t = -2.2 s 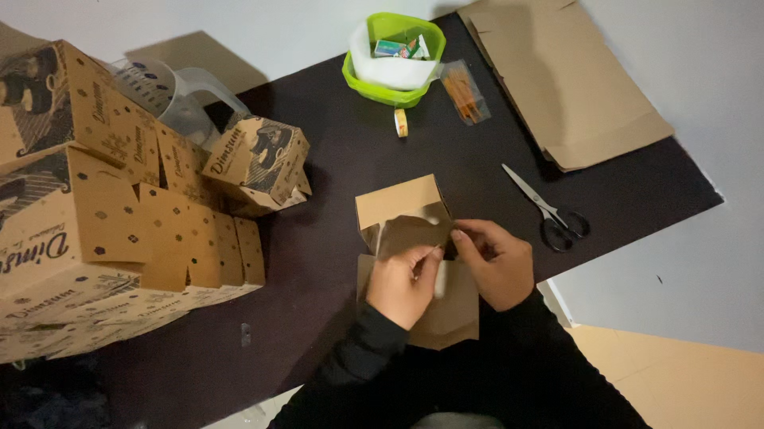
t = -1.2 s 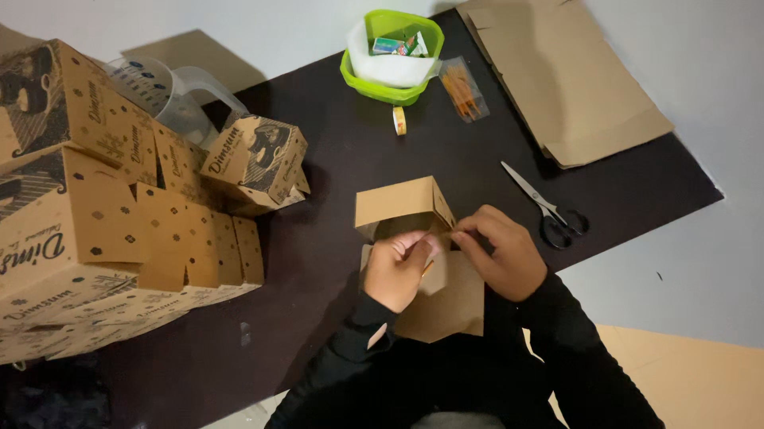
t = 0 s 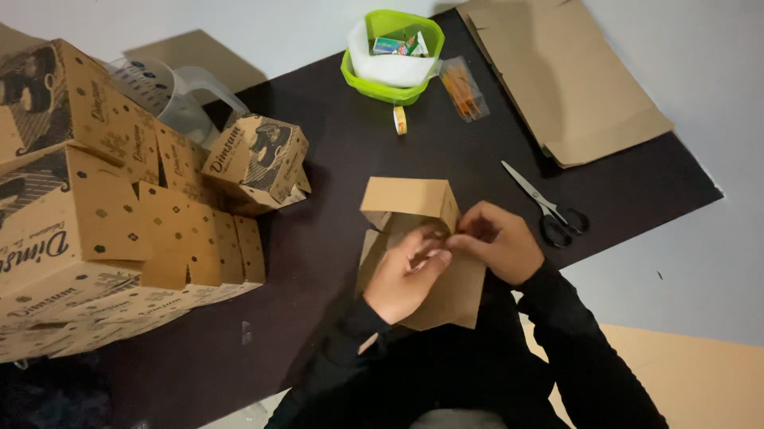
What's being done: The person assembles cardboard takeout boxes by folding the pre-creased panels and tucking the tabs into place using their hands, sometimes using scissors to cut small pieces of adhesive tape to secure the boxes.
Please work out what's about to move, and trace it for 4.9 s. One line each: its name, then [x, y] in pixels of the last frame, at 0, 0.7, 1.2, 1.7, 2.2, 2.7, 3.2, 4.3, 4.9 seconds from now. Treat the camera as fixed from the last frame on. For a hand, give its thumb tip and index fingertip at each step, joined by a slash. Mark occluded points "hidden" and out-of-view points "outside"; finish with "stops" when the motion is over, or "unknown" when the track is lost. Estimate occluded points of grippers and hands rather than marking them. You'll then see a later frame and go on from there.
small folded Dimsum takeout box: [418, 238] [406, 240] [402, 240] [403, 236] [402, 235] [401, 235] [403, 231] [405, 247] [412, 257]
left hand: [450, 254]/[445, 229] [429, 296]/[420, 287] [420, 306]/[425, 289] [417, 309]/[424, 287] [416, 313]/[421, 284] [415, 310]/[420, 282] [426, 320]/[433, 294] [435, 298]/[371, 243] [432, 306]/[363, 242]
right hand: [448, 238]/[457, 228] [469, 291]/[457, 293] [439, 299]/[450, 316] [437, 292]/[446, 315] [435, 294]/[442, 312] [436, 294]/[443, 312] [423, 303]/[445, 308] [441, 252]/[451, 196] [453, 265]/[444, 220]

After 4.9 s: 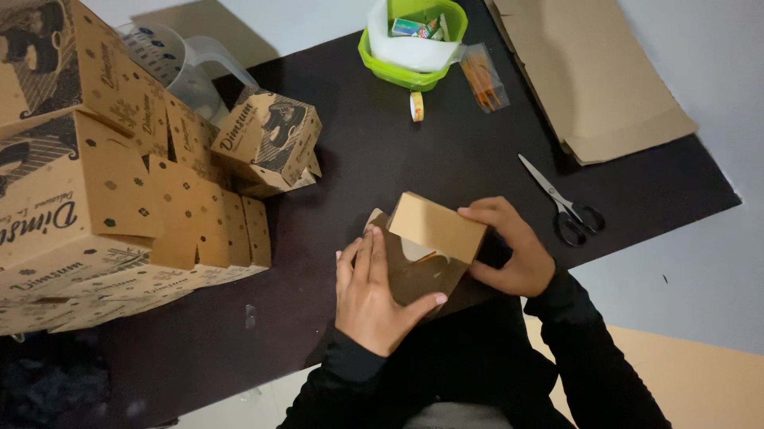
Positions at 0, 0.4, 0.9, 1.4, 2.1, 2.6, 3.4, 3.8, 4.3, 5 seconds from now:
small folded Dimsum takeout box: [425, 248] [428, 234] [417, 245] [409, 257] [397, 271] [397, 271] [402, 249] [429, 281] [285, 107] [252, 115]
left hand: [443, 298]/[375, 230] [444, 301]/[376, 231] [446, 301]/[376, 239] [428, 313]/[360, 269] [397, 318]/[353, 273] [376, 311]/[371, 278] [389, 352]/[382, 286] [324, 238]/[288, 199] [304, 207]/[285, 201] [337, 230]/[305, 185]
right hand: [466, 258]/[461, 211] [465, 235]/[475, 179] [462, 263]/[445, 225] [455, 270]/[437, 260] [438, 307]/[410, 286] [414, 339]/[397, 299] [385, 334]/[384, 277] [439, 330]/[426, 307] [279, 83]/[333, 61] [256, 108]/[307, 98]

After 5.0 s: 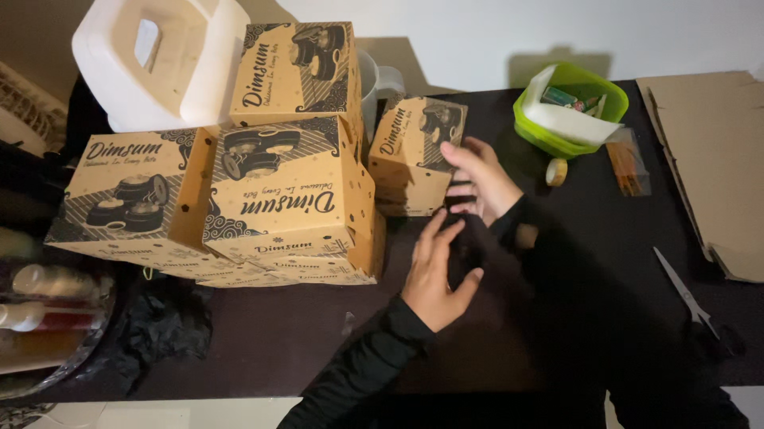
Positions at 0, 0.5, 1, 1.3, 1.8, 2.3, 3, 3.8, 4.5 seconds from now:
small folded Dimsum takeout box: [418, 143] [454, 144] [421, 145] [413, 140] stops
small folded Dimsum takeout box: [409, 185] [433, 183] [417, 189] stops
flat cardboard box blank: [710, 173] [710, 173] [710, 173] [710, 173] [710, 173] [710, 173] [747, 174] [753, 175] outside
left hand: [478, 272]/[463, 221] [476, 275]/[468, 233] [476, 274]/[469, 237] [472, 269]/[467, 235] [473, 262]/[468, 231] [485, 271]/[484, 247] stops
right hand: [442, 142]/[467, 141] [482, 127]/[460, 129] [426, 113]/[410, 120] [462, 65]/[446, 76] [462, 99]/[425, 104] [663, 207]/[703, 186] outside/[760, 223] outside outside

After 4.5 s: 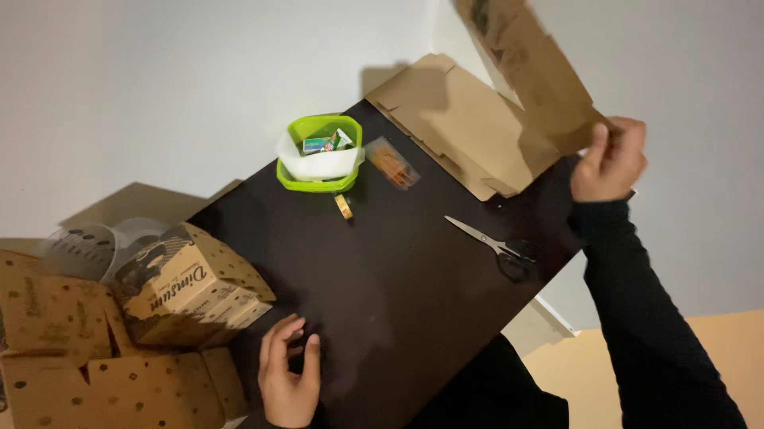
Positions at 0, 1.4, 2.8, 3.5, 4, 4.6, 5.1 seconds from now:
flat cardboard box blank: [537, 72] [401, 324] [406, 312] [398, 318] stops
black-handled scissors: [497, 247] [497, 247] [497, 247] [506, 251] [541, 252] [488, 257] [443, 264]
small yellow tape roll: [344, 207] [344, 207] [344, 207] [344, 207] [344, 207] [352, 252] [374, 311]
left hand: [312, 339]/[304, 321] [295, 362]/[282, 386] [302, 365]/[297, 397] [328, 259]/[321, 254] [325, 188]/[324, 189] [343, 244]/[329, 241] [375, 312]/[352, 288]
right hand: [607, 125]/[604, 128] [436, 209]/[433, 207] [380, 350]/[381, 340] [517, 269]/[523, 252] [559, 272]/[553, 251] [507, 274]/[486, 252] [448, 295]/[431, 255]

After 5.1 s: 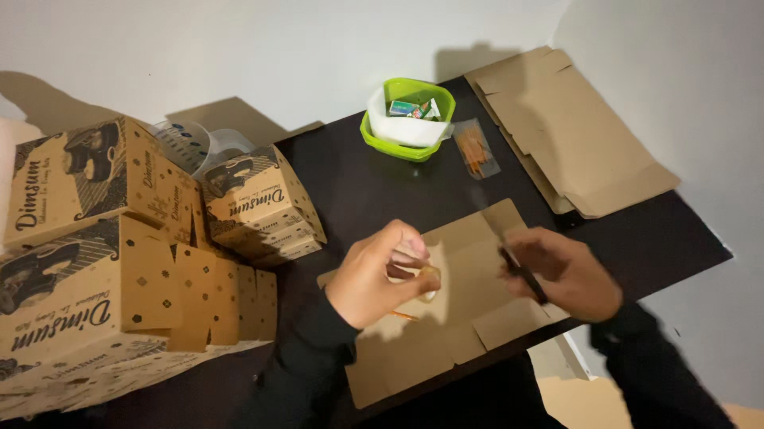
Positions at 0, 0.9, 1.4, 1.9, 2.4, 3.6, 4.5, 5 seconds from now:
black-handled scissors: [511, 260] [446, 275] [492, 305] [485, 298] [477, 299] [567, 252] stops
small yellow tape roll: [429, 282] [420, 313] [410, 320] [410, 325] [411, 325] [376, 386] [354, 356] [354, 355]
orange plastic food pick: [403, 316] [403, 316] [403, 316] [403, 316] [403, 316] [403, 316] [384, 306] [385, 305]
left hand: [436, 282]/[420, 252] [440, 297]/[415, 275] [423, 306]/[406, 276] [425, 312]/[409, 277] [428, 312]/[412, 275] [373, 349]/[374, 327] [350, 318]/[346, 281] [374, 303]/[367, 302]
right hand: [507, 291]/[501, 247] [435, 301]/[442, 273] [506, 339]/[495, 308] [499, 326]/[485, 302] [490, 325]/[476, 304] [587, 285]/[577, 252] [395, 321]/[399, 321] [390, 313]/[399, 314]

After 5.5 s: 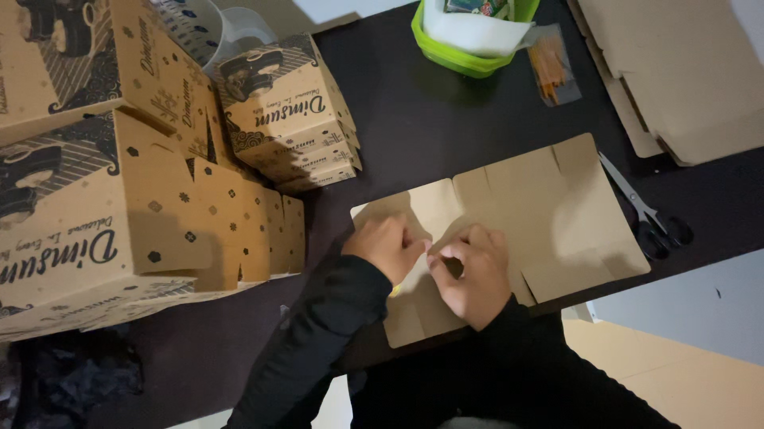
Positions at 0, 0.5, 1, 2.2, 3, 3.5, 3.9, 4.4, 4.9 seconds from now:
small yellow tape roll: [395, 290] [396, 287] [396, 288] [398, 291] [396, 294] [453, 243] [503, 145] [470, 95] [481, 92]
left hand: [425, 246]/[403, 251] [424, 244]/[407, 253] [424, 245]/[407, 249] [431, 258]/[407, 249] [433, 260]/[412, 248] [452, 215]/[447, 184] [492, 118]/[491, 78] [475, 64]/[484, 21] [485, 33]/outside
right hand: [432, 261]/[439, 264] [430, 256]/[445, 261] [435, 257]/[451, 264] [464, 262]/[460, 257] [453, 253]/[444, 249] [466, 247]/[464, 225] [492, 172]/[502, 162] [452, 115]/[465, 108] [481, 113]/[484, 104]

